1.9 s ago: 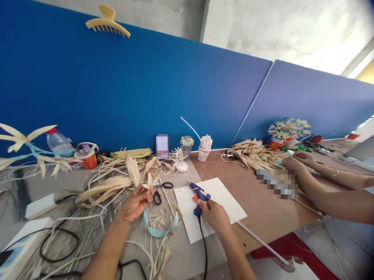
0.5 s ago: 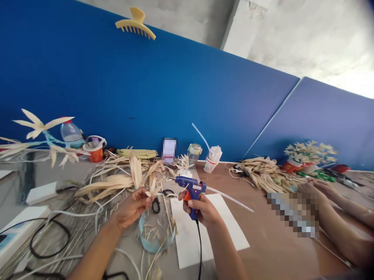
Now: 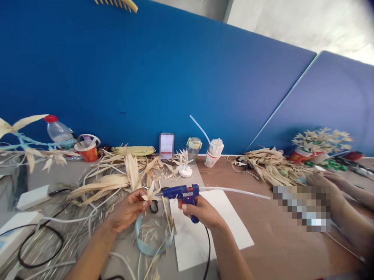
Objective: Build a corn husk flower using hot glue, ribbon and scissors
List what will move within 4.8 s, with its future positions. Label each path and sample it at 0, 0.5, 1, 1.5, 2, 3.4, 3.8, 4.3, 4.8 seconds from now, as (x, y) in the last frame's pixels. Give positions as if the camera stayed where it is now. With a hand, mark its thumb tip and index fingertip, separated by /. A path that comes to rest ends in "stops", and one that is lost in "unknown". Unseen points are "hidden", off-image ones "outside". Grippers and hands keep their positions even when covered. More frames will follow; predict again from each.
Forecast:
blue hot glue gun: (185, 194) (183, 195) (180, 197) (178, 198) (180, 197) (201, 216) (203, 217) stops
small corn husk flower: (150, 193) (151, 194) (151, 194) (150, 192) (148, 191) (139, 188) (144, 187) (147, 191) (148, 193)
left hand: (149, 203)/(145, 199) (149, 205)/(146, 200) (149, 204)/(145, 199) (148, 202)/(145, 198) (147, 201)/(143, 196) (143, 194)/(141, 192) (146, 197)/(142, 195) (147, 200)/(144, 196) (148, 202)/(145, 199)
right hand: (182, 207)/(181, 208) (180, 208)/(182, 208) (178, 211)/(177, 209) (175, 211)/(174, 210) (177, 211)/(176, 210) (205, 214)/(212, 238) (168, 206)/(164, 202) (161, 181)/(155, 191) (153, 190)/(154, 195)

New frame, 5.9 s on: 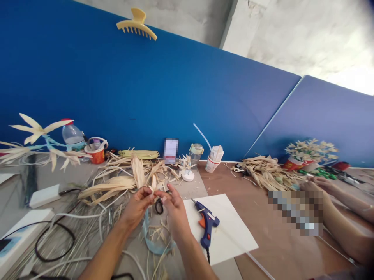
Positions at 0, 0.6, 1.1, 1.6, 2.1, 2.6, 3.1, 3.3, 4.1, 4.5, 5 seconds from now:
blue hot glue gun: (207, 217) (207, 217) (207, 217) (207, 217) (207, 217) (207, 217) (207, 217) (207, 217) (206, 218) (206, 217) (212, 203)
small corn husk flower: (155, 187) (157, 187) (156, 189) (155, 188) (154, 187) (155, 187) (154, 187) (151, 185) stops
left hand: (156, 195)/(151, 193) (158, 195)/(153, 194) (158, 197)/(155, 195) (156, 194)/(155, 196) (155, 192)/(156, 196) (157, 195)/(156, 200) (155, 191)/(157, 195) (153, 190)/(153, 192) stops
right hand: (163, 197)/(167, 183) (168, 196)/(171, 189) (166, 198)/(169, 190) (168, 197)/(171, 190) (168, 196)/(170, 190) (161, 202)/(165, 186) (166, 198)/(170, 186) (170, 195)/(175, 185) (211, 219)/(217, 230) (203, 222)/(209, 234) (211, 208)/(213, 216)

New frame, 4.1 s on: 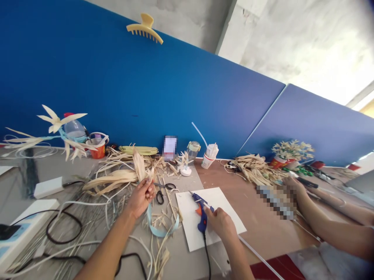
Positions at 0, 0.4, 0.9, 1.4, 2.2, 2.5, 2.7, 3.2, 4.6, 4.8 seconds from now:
blue hot glue gun: (203, 207) (203, 207) (209, 193) (200, 184) (175, 193) (174, 193) (173, 195) stops
right hand: (207, 207)/(212, 217) (200, 210)/(205, 221) (208, 197)/(209, 204) (197, 196)/(193, 190) (174, 203)/(169, 195) (173, 205)/(172, 187) (172, 206)/(174, 186) stops

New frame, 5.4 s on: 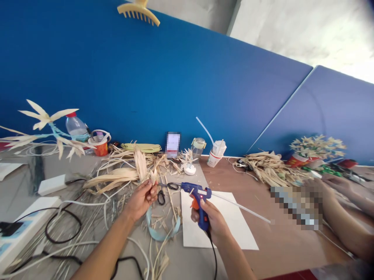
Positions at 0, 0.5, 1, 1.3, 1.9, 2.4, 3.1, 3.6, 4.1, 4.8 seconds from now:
blue hot glue gun: (198, 194) (207, 203) (205, 205) (202, 207) (204, 207) (204, 207) (204, 207) (204, 207) (203, 205) (189, 187)
right hand: (200, 200)/(194, 202) (207, 201)/(203, 209) (206, 203)/(212, 220) (204, 206)/(209, 219) (161, 187)/(157, 182) (158, 193)/(151, 184) (167, 186)/(167, 178) (212, 214)/(216, 229) (205, 208)/(209, 220) (186, 198)/(178, 195)

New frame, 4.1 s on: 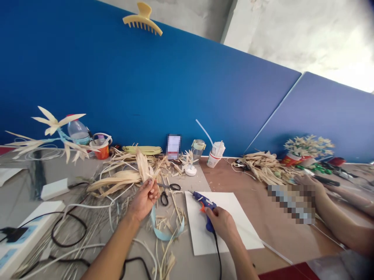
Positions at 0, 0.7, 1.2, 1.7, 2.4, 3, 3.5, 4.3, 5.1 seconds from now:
blue hot glue gun: (206, 205) (194, 187) (181, 189) (179, 190) (177, 192) stops
right hand: (208, 208)/(213, 219) (191, 197)/(183, 195) (175, 198)/(173, 197) (174, 198)/(172, 193) (174, 200)/(174, 198) (175, 201)/(175, 200) stops

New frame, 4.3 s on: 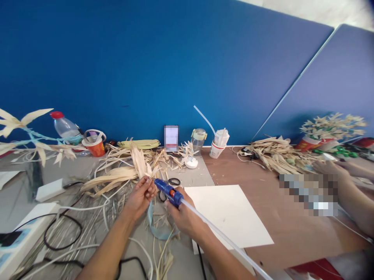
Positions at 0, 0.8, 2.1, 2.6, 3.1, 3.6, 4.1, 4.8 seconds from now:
blue hot glue gun: (171, 193) (171, 192) (171, 191) (170, 192) (184, 189) (229, 194) (224, 203) (209, 208)
right hand: (170, 201)/(171, 201) (170, 201)/(171, 200) (169, 200)/(171, 199) (169, 200)/(171, 201) (177, 197)/(175, 194) (225, 196)/(220, 197) (223, 198)/(219, 215) (214, 203)/(225, 230)

